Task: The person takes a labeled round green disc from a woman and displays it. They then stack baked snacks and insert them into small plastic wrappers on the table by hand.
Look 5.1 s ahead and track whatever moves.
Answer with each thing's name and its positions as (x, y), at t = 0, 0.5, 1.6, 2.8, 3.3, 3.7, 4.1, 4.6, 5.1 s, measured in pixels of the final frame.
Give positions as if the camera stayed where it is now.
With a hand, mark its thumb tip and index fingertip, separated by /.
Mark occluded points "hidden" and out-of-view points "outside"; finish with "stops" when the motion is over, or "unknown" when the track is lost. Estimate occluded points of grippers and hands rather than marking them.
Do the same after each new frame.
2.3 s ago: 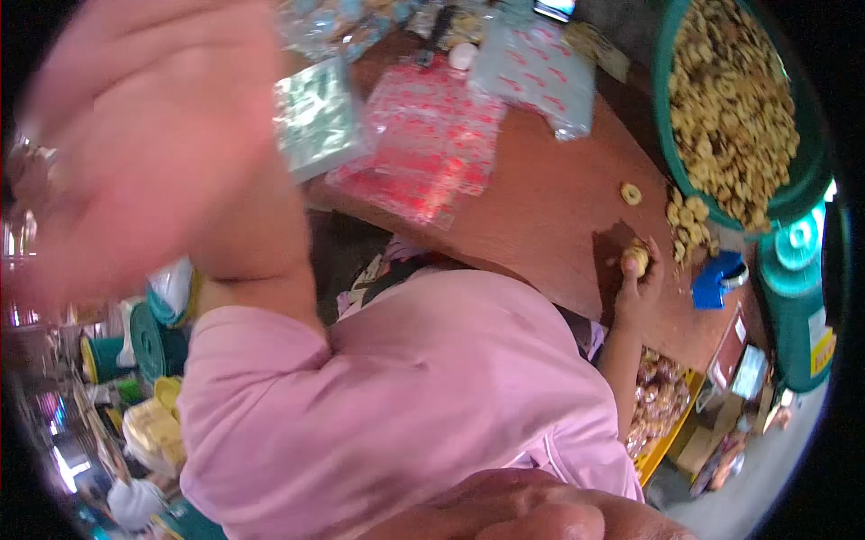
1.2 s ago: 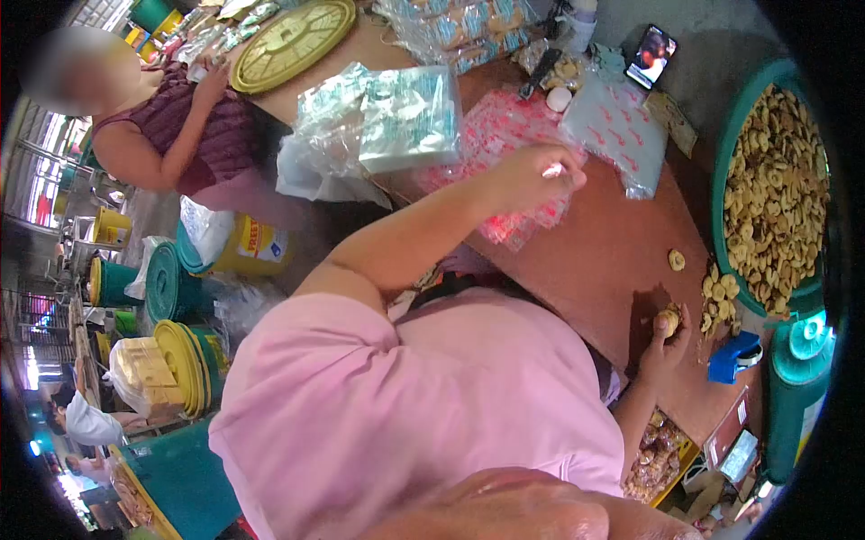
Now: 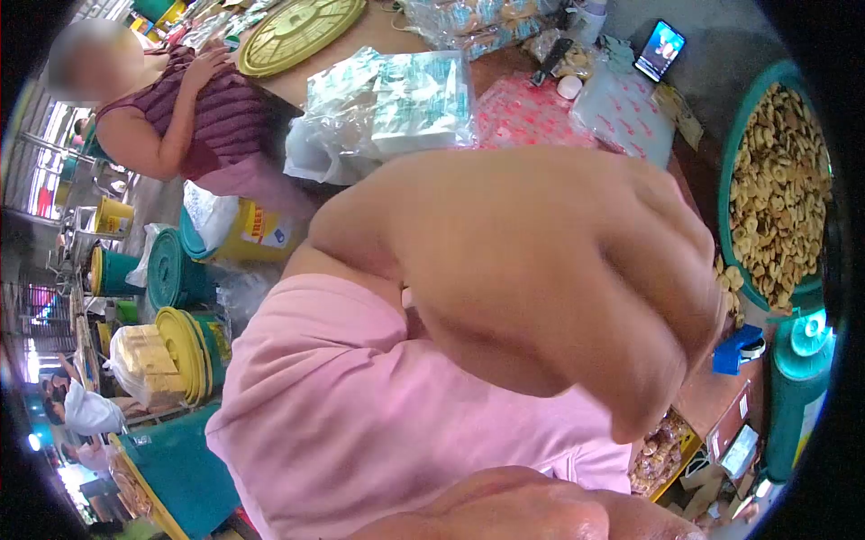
round green disc with white label: hidden hidden hidden hidden (228, 61) (219, 72) (222, 71) (250, 62) (458, 36)
left hand: (569, 415)/(595, 377) (605, 405)/(615, 385) (243, 89)/(251, 82) (253, 85)/(250, 82) (233, 77)/(245, 80) (213, 79)/(231, 81) (218, 80)/(228, 78) (246, 68)/(250, 65) (453, 57)/(455, 44)

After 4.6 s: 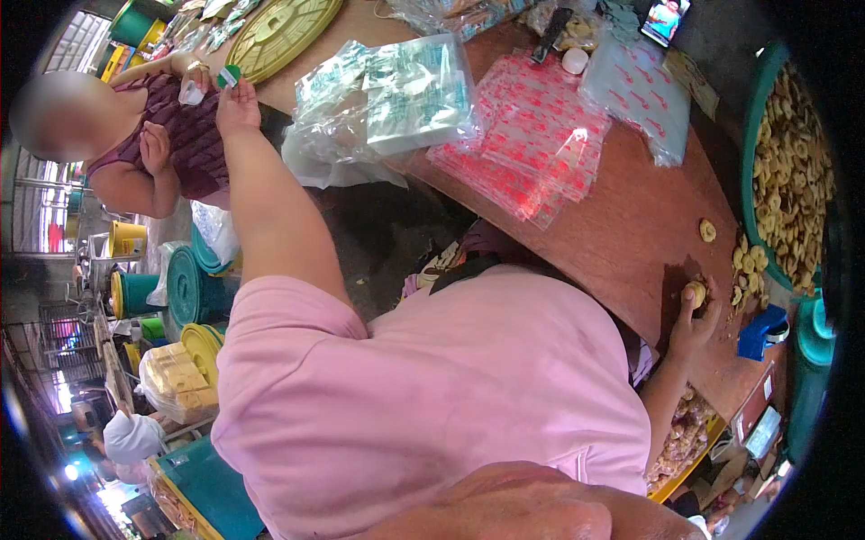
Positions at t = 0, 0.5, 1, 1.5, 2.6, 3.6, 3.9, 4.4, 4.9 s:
round green disc with white label: (230, 77) (439, 22) (636, 137) (632, 154) (643, 197) (638, 186) (637, 188) (630, 173) (614, 151)
left hand: (227, 84)/(231, 80) (440, 47)/(440, 31) (651, 176)/(649, 143) (642, 182)/(641, 153) (642, 202)/(649, 197) (641, 192)/(646, 185) (644, 198)/(645, 190) (641, 197)/(637, 187) (624, 176)/(621, 165)

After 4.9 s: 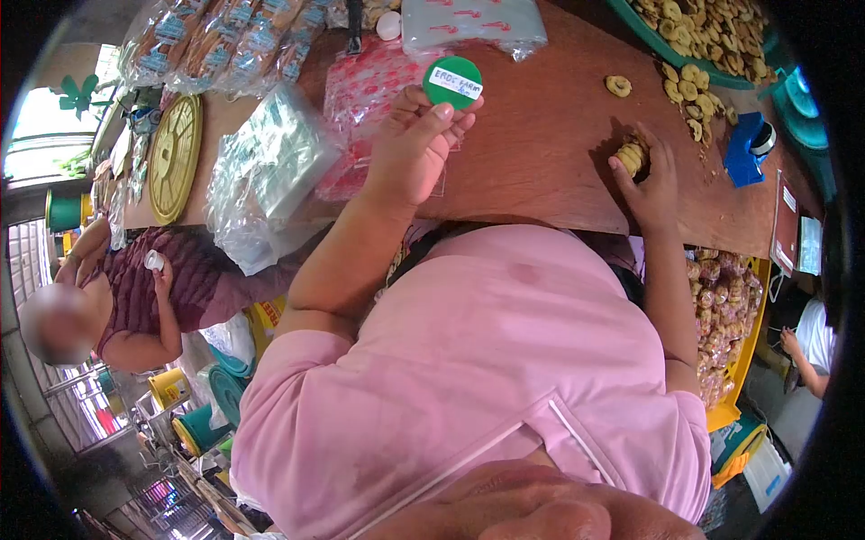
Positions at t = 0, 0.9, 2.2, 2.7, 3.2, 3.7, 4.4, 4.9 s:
round green disc with white label: (453, 82) (232, 153) (358, 133) hidden hidden hidden hidden hidden
stack of ring-shaped baked snacks: (630, 158) (630, 159) (632, 162) (634, 162) (619, 154) (618, 145) (615, 132) (603, 138)
left hand: (447, 107)/(436, 101) (239, 156)/(232, 157) unknown
right hand: (616, 161)/(637, 127) (616, 160)/(638, 126) (618, 166)/(639, 132) (620, 166)/(643, 130) (604, 173)/(640, 116) (630, 162)/(644, 126) (617, 162)/(632, 142) (587, 165)/(616, 100)

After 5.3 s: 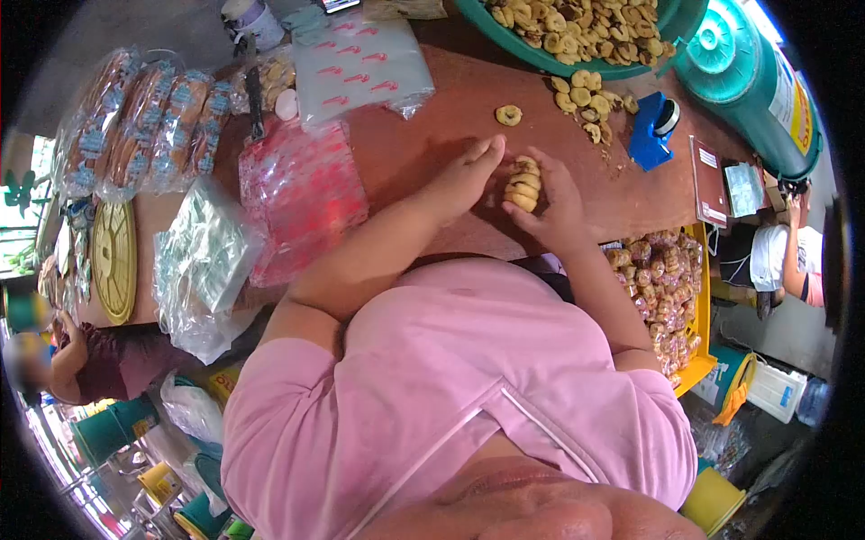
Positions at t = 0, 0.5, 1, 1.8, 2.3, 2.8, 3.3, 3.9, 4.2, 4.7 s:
stack of ring-shaped baked snacks: (523, 185) (579, 160) (464, 220) (563, 170) (566, 179) (541, 187) (513, 195) stops
clear plastic wrapper with red print: hidden (302, 191) (305, 186) (359, 182) (484, 188) (531, 217) (531, 217) (531, 217) (531, 217) (539, 212)
left hand: (495, 140)/(508, 144) (331, 198)/(320, 184) (327, 188)/(314, 188) (381, 164)/(377, 155) (470, 226)/(460, 164) (596, 255)/(614, 216) (616, 370)/(618, 359) (508, 220)/(521, 168) stops
right hand: (512, 203)/(531, 150) (566, 166)/(585, 138) (467, 229)/(463, 186) (552, 179)/(565, 147) (549, 189)/(572, 153) (492, 209)/(510, 160) (502, 208)/(527, 163) (499, 215)/(538, 153) (544, 235)/(571, 195) (542, 215)/(549, 198)

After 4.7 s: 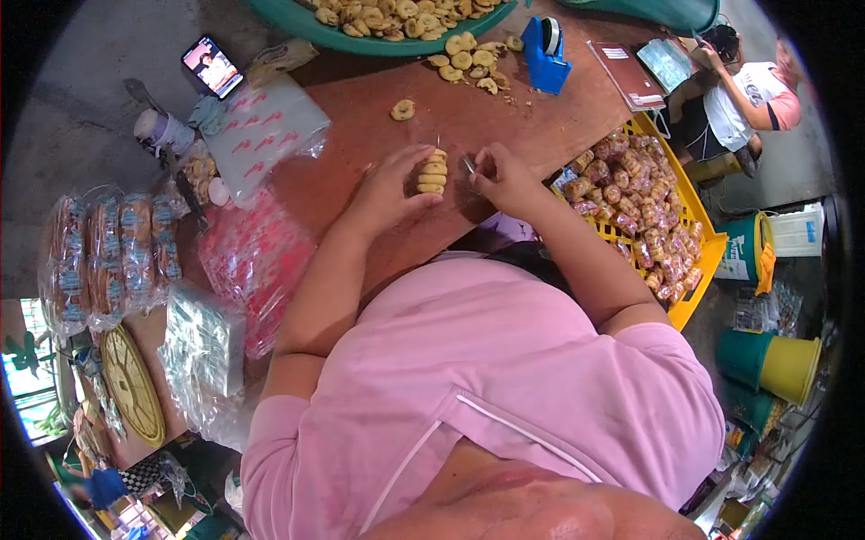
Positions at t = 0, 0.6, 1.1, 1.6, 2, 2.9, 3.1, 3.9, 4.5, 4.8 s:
stack of ring-shaped baked snacks: (431, 173) (432, 173) (424, 181) (429, 175) (423, 183) (393, 182) (393, 181) (382, 175) (398, 173) (395, 171)
clear plastic wrapper with red print: (449, 175) (459, 178) (429, 187) (439, 181) (429, 191) (416, 198) (411, 198) (384, 189) (398, 153) (377, 166)
left hand: (436, 199)/(431, 152) (437, 199)/(430, 151) (431, 201)/(427, 150) (430, 204)/(430, 150) (424, 202)/(427, 143) (400, 198)/(399, 141) (388, 197)/(381, 159) (380, 178)/(378, 171) (386, 211)/(377, 200) (384, 186)/(384, 178)
right hand: (475, 182)/(474, 163) (478, 180)/(473, 158) (423, 161)/(418, 148) (465, 159)/(460, 155) (435, 167)/(430, 161) (405, 198)/(405, 189) (403, 194)/(402, 187) (402, 192)/(396, 178) (396, 185)/(396, 171) (393, 184)/(392, 169)

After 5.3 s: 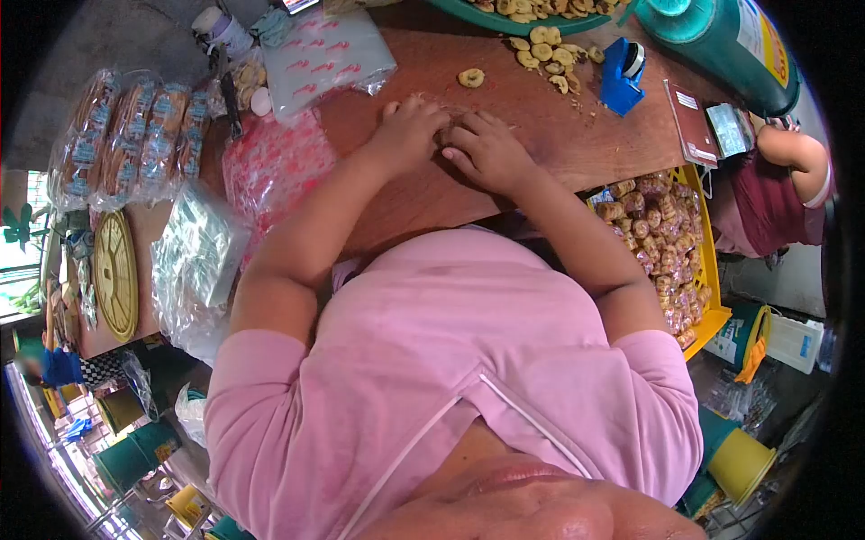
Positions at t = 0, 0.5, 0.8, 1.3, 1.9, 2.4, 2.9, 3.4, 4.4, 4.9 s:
stack of ring-shaped baked snacks: (446, 135) (443, 133) (443, 144) (460, 142) (464, 155) (462, 162) (462, 163) (464, 164) (460, 169) (460, 176)
clear plastic wrapper with red print: (441, 121) (442, 116) (442, 122) (473, 125) (490, 148) (481, 152) (487, 157) (487, 154) (489, 165) (487, 173)
left hand: (436, 137)/(445, 118) (428, 100)/(425, 95) (449, 155)/(444, 127) (471, 152)/(459, 129) (480, 163)/(463, 139) (483, 176)/(468, 148) (480, 176)/(468, 151) (487, 182)/(469, 152) (473, 179)/(469, 161) (468, 187)/(471, 168)
right hand: (448, 156)/(446, 136) (447, 150)/(446, 134) (448, 165)/(445, 152) (466, 159)/(463, 136) (490, 197)/(497, 174) (485, 169)/(485, 161) (479, 222)/(484, 201) (490, 182)/(488, 175) (500, 212)/(494, 178) (505, 200)/(502, 189)

